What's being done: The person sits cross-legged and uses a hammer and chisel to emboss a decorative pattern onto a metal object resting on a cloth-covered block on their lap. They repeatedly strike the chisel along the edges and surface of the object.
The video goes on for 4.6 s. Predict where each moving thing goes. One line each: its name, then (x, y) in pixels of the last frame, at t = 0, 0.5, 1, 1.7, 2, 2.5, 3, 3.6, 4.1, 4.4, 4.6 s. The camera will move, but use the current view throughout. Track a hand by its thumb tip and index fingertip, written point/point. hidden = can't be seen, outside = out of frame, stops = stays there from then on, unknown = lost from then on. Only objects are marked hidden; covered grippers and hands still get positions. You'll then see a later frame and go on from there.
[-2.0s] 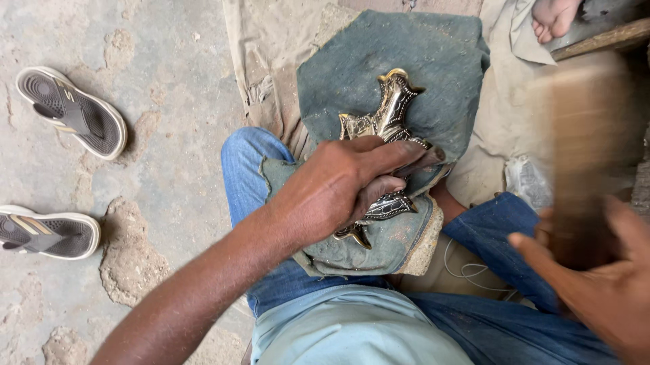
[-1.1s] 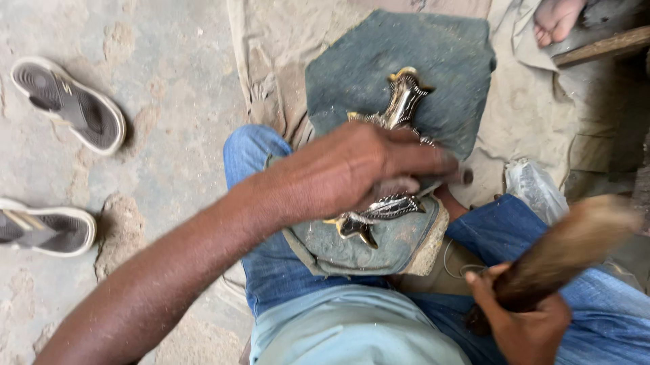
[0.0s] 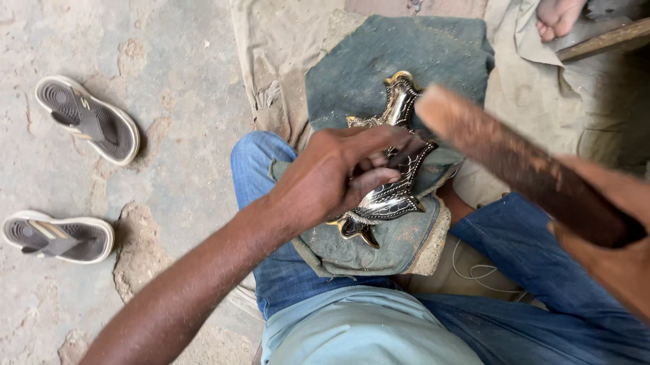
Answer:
wooden mallet stick: (523, 167) (476, 116) (432, 111) (563, 131) (517, 225) (513, 265) (557, 166) (613, 105) (648, 57) (555, 76) (619, 239)
small metal chisel: (404, 153) (365, 142) (352, 159) (400, 162) (428, 185) (431, 207) (406, 152) (395, 155) (351, 157) (363, 144) (421, 152)
left hand: (404, 174)/(416, 136) (382, 172)/(365, 140) (374, 172)/(350, 152) (398, 188)/(405, 149) (408, 202)/(435, 169) (406, 196)/(444, 194) (398, 173)/(410, 130) (392, 183)/(394, 138) (370, 179)/(346, 147) (379, 167)/(368, 125) (409, 178)/(423, 141)
right hand: (562, 222)/(566, 183) (566, 143)/(547, 108) (497, 120)/(480, 63) (549, 229)/(562, 189) (519, 278)/(538, 257) (463, 269)/(483, 268) (552, 227)/(569, 191) (553, 209)/(560, 166) (544, 180)/(554, 133) (559, 199)/(578, 156) (552, 252)/(584, 213)

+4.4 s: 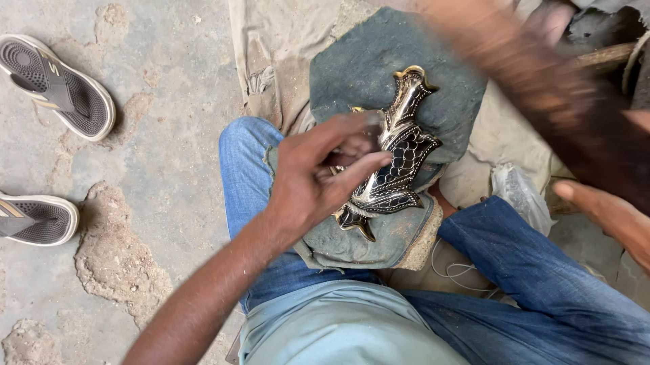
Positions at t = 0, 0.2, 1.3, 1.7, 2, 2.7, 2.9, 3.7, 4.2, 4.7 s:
wooden mallet stick: (548, 86) (600, 239) (539, 57) (465, 41) (464, 107) (447, 99) (451, 101) (589, 163) (557, 246) (583, 252)
small metal chisel: (374, 137) (427, 148) (391, 123) (364, 133) (363, 138) (355, 138) (356, 141) (400, 122) (444, 174) (434, 143)
left hand: (388, 161)/(380, 118) (414, 173)/(430, 138) (396, 157)/(386, 114) (384, 156)/(363, 126) (382, 151)/(363, 139) (378, 148)/(354, 149) (377, 147)/(354, 152) (392, 155)/(399, 119) (434, 179)/(479, 157) (424, 166)/(444, 127)
right hand: (546, 201)/(565, 162) (539, 251)/(569, 215) (569, 142)/(543, 64) (562, 116)/(507, 55) (557, 121)/(507, 42) (577, 131)/(517, 22) (579, 112)/(522, 15) (491, 235)/(523, 203) (472, 264)/(498, 257) (528, 258)/(527, 236)

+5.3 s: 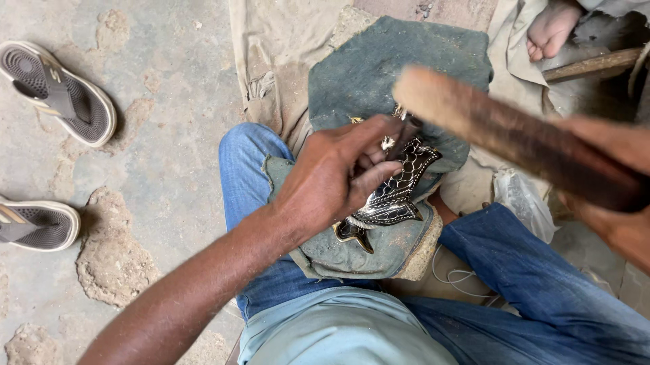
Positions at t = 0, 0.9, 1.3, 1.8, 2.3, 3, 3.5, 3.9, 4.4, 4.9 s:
wooden mallet stick: (518, 137) (502, 125) (570, 254) (520, 240) (573, 287) (586, 220) (611, 211) (502, 238) (501, 229) (534, 236)
small metal chisel: (401, 142) (359, 149) (446, 174) (447, 192) (436, 161) (434, 182) (423, 177) (404, 82) (495, 116) (496, 150)
left hand: (398, 169)/(407, 126) (379, 164)/(358, 148) (422, 192)/(457, 160) (423, 200)/(457, 178) (416, 187)/(439, 147) (415, 194)/(447, 166) (402, 194)/(422, 167) (410, 124)/(415, 76) (485, 140)/(511, 104) (467, 167)/(516, 139)
right hand: (544, 179)/(554, 153) (559, 176)/(559, 149) (501, 268)/(533, 241) (493, 279)/(517, 268) (537, 287)/(570, 255) (511, 281)/(530, 261) (503, 274)/(527, 247) (466, 266)/(474, 250) (475, 270)/(489, 245) (488, 273)/(517, 256)

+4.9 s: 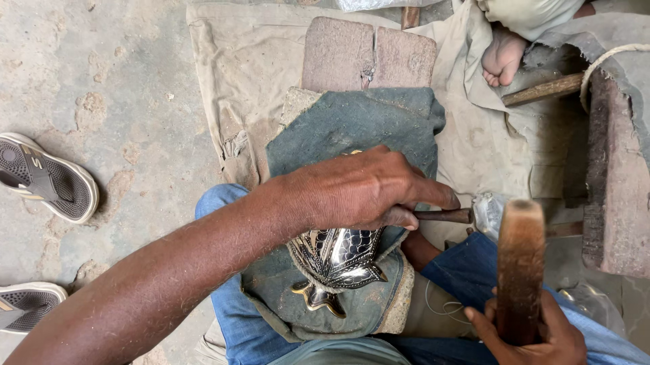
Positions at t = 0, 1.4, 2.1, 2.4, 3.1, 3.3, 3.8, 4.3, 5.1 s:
wooden mallet stick: (520, 272) (571, 129) (488, 95) (506, 165) (507, 220) (571, 261) (474, 268) (581, 267) (393, 84)
small metal chisel: (442, 215) (344, 181) (361, 172) (374, 174) (417, 196) (432, 210) (441, 241) (333, 175) (335, 166)
left hand: (417, 234)/(459, 202) (367, 199)/(338, 197) (376, 202)/(354, 185) (382, 202)/(369, 171) (408, 218)/(425, 179) (411, 226)/(437, 201) (423, 217)/(442, 220) (359, 194)/(335, 193) (359, 186)/(339, 179)
right hand: (480, 315)/(506, 296) (543, 225)/(558, 177) (559, 168)/(531, 134) (546, 194)/(541, 157) (520, 269)/(538, 237) (505, 278)/(530, 272) (454, 285)/(477, 281) (532, 263)/(577, 214) (503, 170)/(472, 85)

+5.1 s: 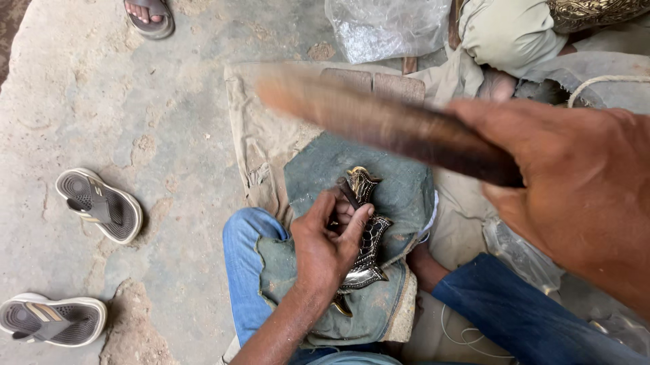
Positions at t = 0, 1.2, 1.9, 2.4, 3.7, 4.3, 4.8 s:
wooden mallet stick: (391, 127) (464, 181) (517, 213) (533, 290) (483, 318) (552, 215) (488, 161)
small metal chisel: (348, 194) (368, 192) (380, 199) (421, 223) (356, 176) (382, 201) (373, 199)
left hand: (369, 211)/(352, 205) (376, 214)/(366, 185) (384, 223)/(382, 187) (410, 234)/(442, 217) (362, 209)/(358, 165) (377, 226)/(380, 190) (376, 225)/(371, 186)
right hand: (486, 193)/(452, 126) (511, 212)/(492, 164) (523, 272)/(541, 235) (468, 344)/(491, 306) (449, 331)/(462, 317) (502, 298)/(525, 271) (518, 234)/(508, 199)

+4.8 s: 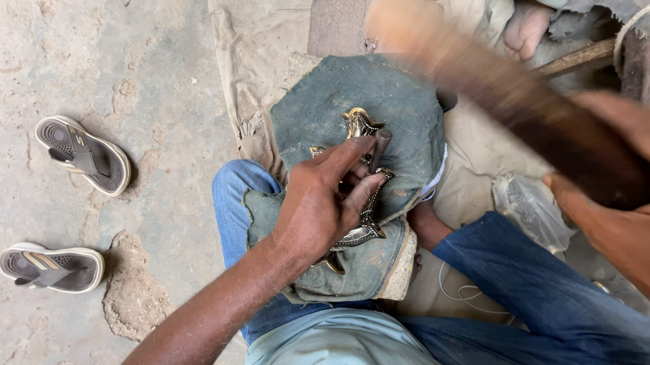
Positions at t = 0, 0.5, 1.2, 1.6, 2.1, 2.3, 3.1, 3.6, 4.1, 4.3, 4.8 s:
wooden mallet stick: (513, 106) (497, 151) (444, 285) (445, 302) (419, 317) (429, 314) (418, 282) (400, 282) (395, 268) (401, 268) (403, 251)
small metal chisel: (378, 150) (349, 160) (288, 267) (303, 294) (300, 297) (301, 294) (296, 296) (249, 169) (296, 138) (296, 142) (276, 150)
cloth-covered wooden block: (351, 174) (351, 174) (351, 174) (351, 174) (351, 174) (351, 174) (351, 174) (354, 167) (373, 156) (370, 159) (358, 148)
left hand: (380, 181)/(376, 135) (367, 179)/(356, 146) (302, 279)/(296, 256) (317, 310)/(309, 289) (316, 313)/(308, 296) (316, 310)/(309, 291) (316, 309)/(304, 291) (258, 183)/(256, 179) (298, 148)/(299, 154) (295, 149)/(299, 152) (283, 161)/(295, 160)
right hand: (540, 190)/(533, 151) (566, 212)/(562, 143) (447, 339)/(464, 310) (446, 345)/(486, 303) (416, 336)/(429, 315) (445, 331)/(456, 309) (429, 287)/(443, 259) (413, 296)/(420, 273) (402, 271)/(410, 257) (409, 261)/(417, 248) (406, 253)/(417, 244)

